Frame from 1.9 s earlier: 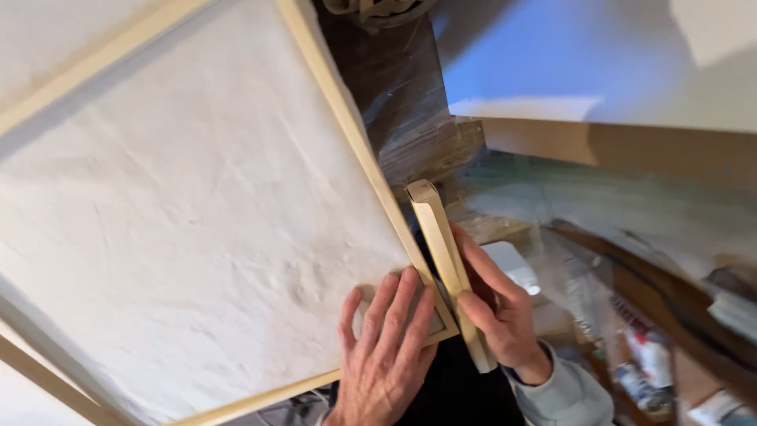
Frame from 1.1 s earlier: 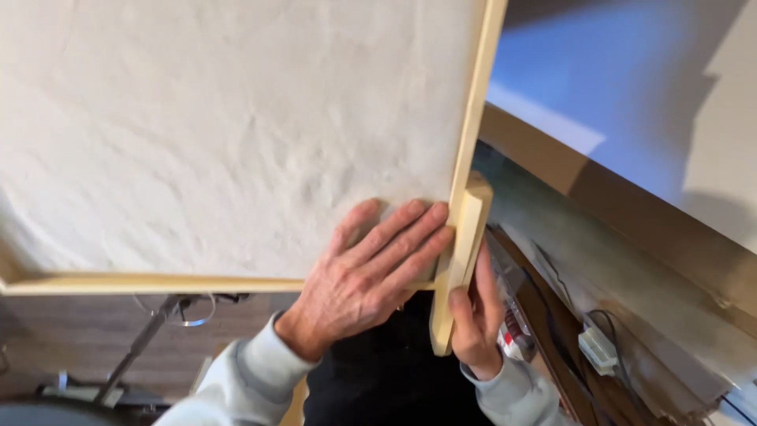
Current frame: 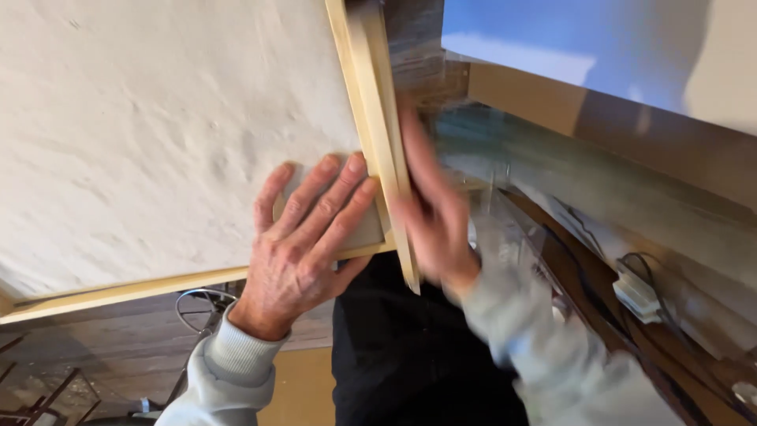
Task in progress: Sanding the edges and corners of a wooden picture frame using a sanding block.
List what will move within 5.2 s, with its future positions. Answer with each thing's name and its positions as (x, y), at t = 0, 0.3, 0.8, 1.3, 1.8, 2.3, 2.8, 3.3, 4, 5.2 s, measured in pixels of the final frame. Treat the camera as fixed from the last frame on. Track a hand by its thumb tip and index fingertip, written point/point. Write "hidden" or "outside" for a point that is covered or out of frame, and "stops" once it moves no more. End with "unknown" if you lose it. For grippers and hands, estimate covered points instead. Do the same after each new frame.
long yellow sanding block: (383, 144) (372, 88) (395, 158) (401, 241) (397, 181) outside outside outside (370, 20) outside
light wooden picture frame: (160, 106) (161, 110) (125, 122) (62, 98) (58, 77) (90, 93) (99, 111) (91, 119) (103, 118) (72, 104)
left hand: (371, 248)/(371, 178) (367, 251)/(372, 180) (366, 254)/(366, 181) (362, 264)/(359, 187) (361, 261)/(363, 188) (355, 249)/(365, 183) (354, 246)/(368, 182) (354, 239)/(367, 185) (363, 243)/(371, 191) (348, 249)/(347, 218)
right hand: (394, 180)/(411, 112) (384, 130)/(401, 60) (397, 202)/(411, 134) (404, 235)/(417, 173) (397, 170)/(413, 99) outside outside outside (371, 11)/outside outside

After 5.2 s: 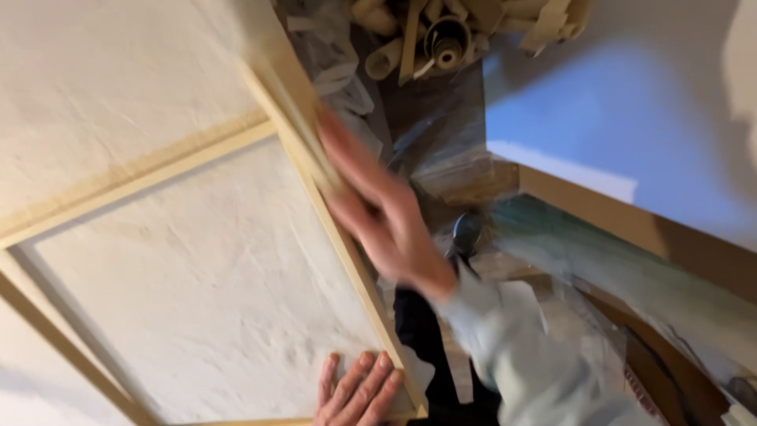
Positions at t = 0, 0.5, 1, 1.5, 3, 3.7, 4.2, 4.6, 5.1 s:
long yellow sanding block: (300, 123) (335, 217) (355, 274) (335, 147) (427, 381) (381, 295) (386, 322) (430, 386) (423, 315)
light wooden picture frame: (207, 302) (217, 313) (217, 310) (222, 305) (232, 295) (260, 314) (251, 319) (225, 330) (223, 330)
left hand: (395, 398)/(393, 369) (400, 405)/(394, 371) (394, 392)/(399, 368) (396, 413)/(400, 370) (398, 418)/(392, 365) (401, 413)/(395, 362) (396, 411)/(391, 363) (397, 418)/(384, 370) (387, 412)/(378, 371)
right hand: (339, 212)/(339, 159) (353, 252)/(350, 201) (345, 260)/(346, 190) (345, 183)/(348, 111) (430, 389)/(439, 333) (390, 311)/(398, 264) (398, 347)/(404, 306) (431, 405)/(440, 353) (425, 362)/(443, 304)

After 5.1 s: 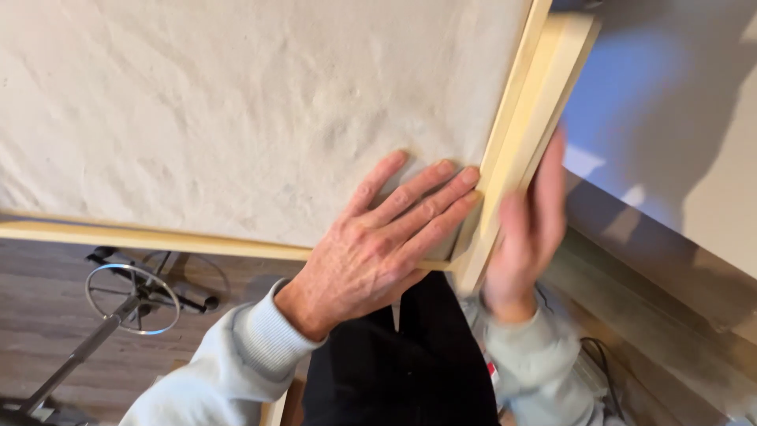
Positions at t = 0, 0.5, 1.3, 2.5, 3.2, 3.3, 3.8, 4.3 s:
long yellow sanding block: (523, 151) (551, 103) (516, 199) outside (556, 42) outside (539, 83) (541, 72)
light wooden picture frame: (237, 65) (256, 19) (243, 15) (212, 13) (214, 24) (212, 15) (243, 9) (256, 47)
left hand: (420, 259)/(475, 187) (430, 257)/(472, 191) (433, 256)/(470, 196) (428, 261)/(468, 200) (431, 256)/(467, 202) (430, 259)/(467, 197) (426, 257)/(474, 187) (425, 257)/(474, 184)
right hand: (508, 203)/(546, 148) (525, 183)/(569, 125) (515, 197)/(555, 138) outside (533, 89)/outside outside (519, 136)/(564, 65) (545, 98)/(601, 32)

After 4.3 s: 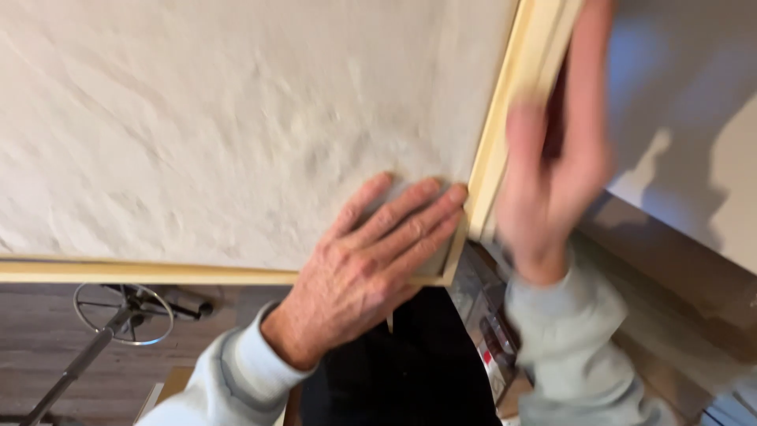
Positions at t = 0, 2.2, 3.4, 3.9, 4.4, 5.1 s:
long yellow sanding block: (520, 89) outside (527, 274) (523, 249) (524, 231) (482, 223)
light wooden picture frame: (225, 77) (251, 111) (239, 57) (245, 34) (272, 35) (271, 62)
left hand: (414, 279)/(459, 207) (312, 290)/(290, 276) outside (427, 309)/(440, 238) (418, 286)/(447, 265) (429, 286)/(458, 223)
right hand: (525, 117)/(579, 46) outside (570, 299)/(506, 201) (567, 270)/(510, 197) (576, 259)/(512, 185) (479, 245)/(504, 185)

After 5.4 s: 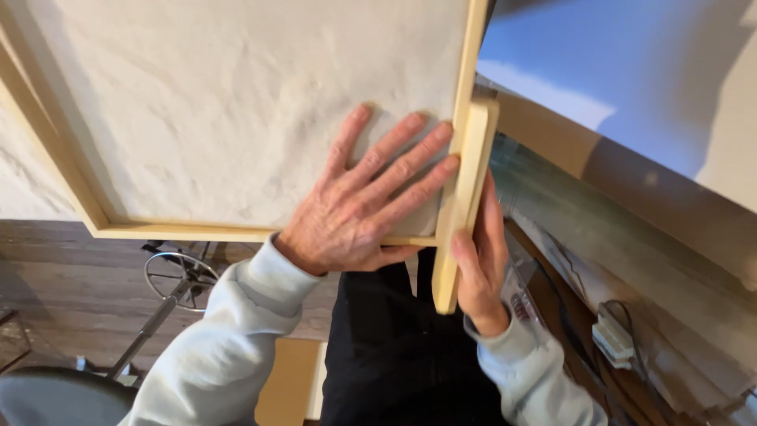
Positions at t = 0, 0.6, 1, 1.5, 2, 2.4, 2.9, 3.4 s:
long yellow sanding block: (465, 204) (487, 127) (486, 120) (476, 134) (463, 172) (466, 68) (465, 81) (460, 134)
light wooden picture frame: (242, 59) (233, 74) (228, 66) (245, 43) (250, 32) (262, 28) (267, 20) outside
left hand: (427, 266)/(453, 158) (426, 271)/(448, 159) (418, 268)/(445, 163) (422, 266)/(452, 165) (428, 251)/(440, 161) (419, 247)/(429, 164) (418, 249)/(425, 168) (416, 253)/(431, 171)
right hand: (458, 232)/(485, 168) (478, 166)/(521, 107) (480, 157)/(520, 93) (472, 175)/(509, 116) (455, 221)/(485, 165) (444, 87)/(497, 41) (448, 147)/(490, 90) (451, 175)/(482, 104)

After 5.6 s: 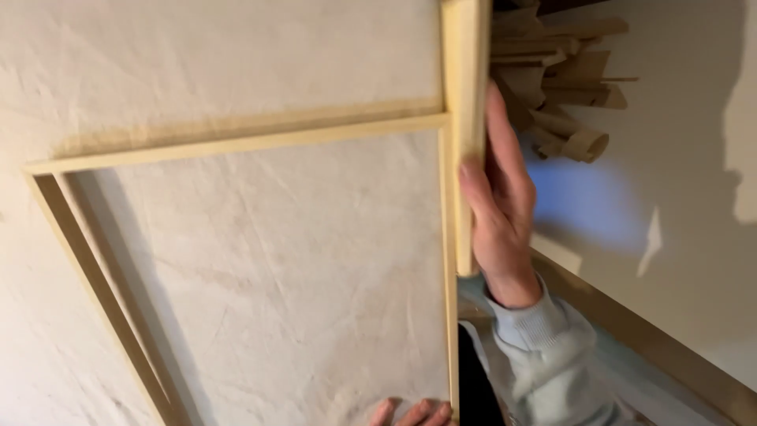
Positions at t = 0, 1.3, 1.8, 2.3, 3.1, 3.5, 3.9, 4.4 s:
long yellow sanding block: (468, 133) (459, 134) (463, 145) (471, 221) (466, 170) (470, 170) (465, 192) (468, 326)
light wooden picture frame: hidden (246, 342) hidden hidden (287, 312) (296, 295) (285, 297) (274, 277)
right hand: (470, 177)/(493, 116) (454, 189)/(481, 138) (462, 207)/(484, 154) (465, 238)/(487, 183) (468, 209)/(487, 135) (473, 189)/(495, 110) (471, 212)/(492, 141) (474, 341)/(488, 294)

